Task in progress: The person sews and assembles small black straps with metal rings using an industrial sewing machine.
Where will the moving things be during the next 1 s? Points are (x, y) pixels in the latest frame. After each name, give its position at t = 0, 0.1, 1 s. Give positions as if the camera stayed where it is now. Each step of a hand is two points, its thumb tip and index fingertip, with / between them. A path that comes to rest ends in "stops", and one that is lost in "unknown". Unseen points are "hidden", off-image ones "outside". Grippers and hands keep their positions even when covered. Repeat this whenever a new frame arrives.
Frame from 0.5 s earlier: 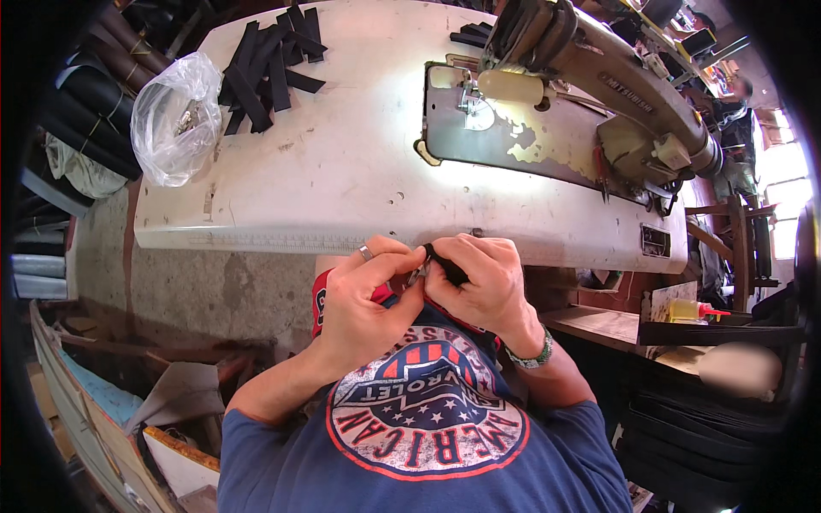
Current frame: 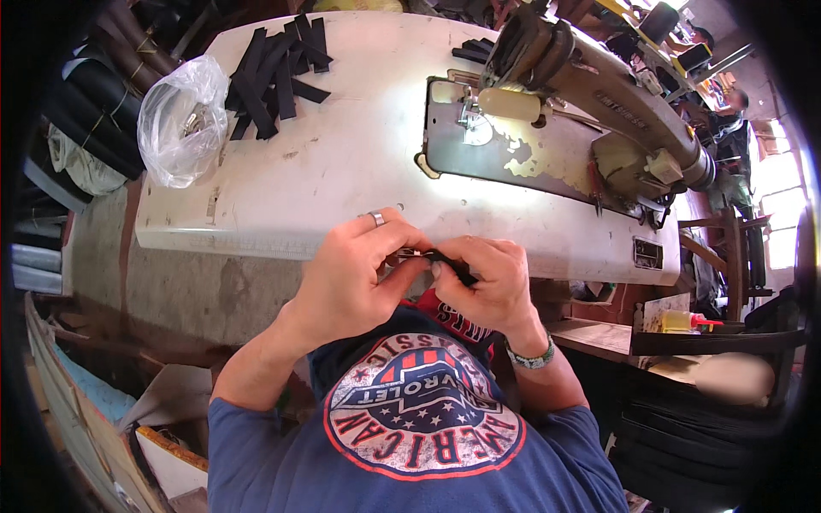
black webbing strap: (453, 267) (452, 264) (428, 255)
small metal ring: (405, 255) (412, 252) (433, 228)
left hand: (415, 264)/(421, 251) (411, 261)/(419, 249) (411, 245)/(425, 229)
right hand: (439, 271)/(437, 258) (445, 264)/(443, 253) (433, 239)/(430, 236)

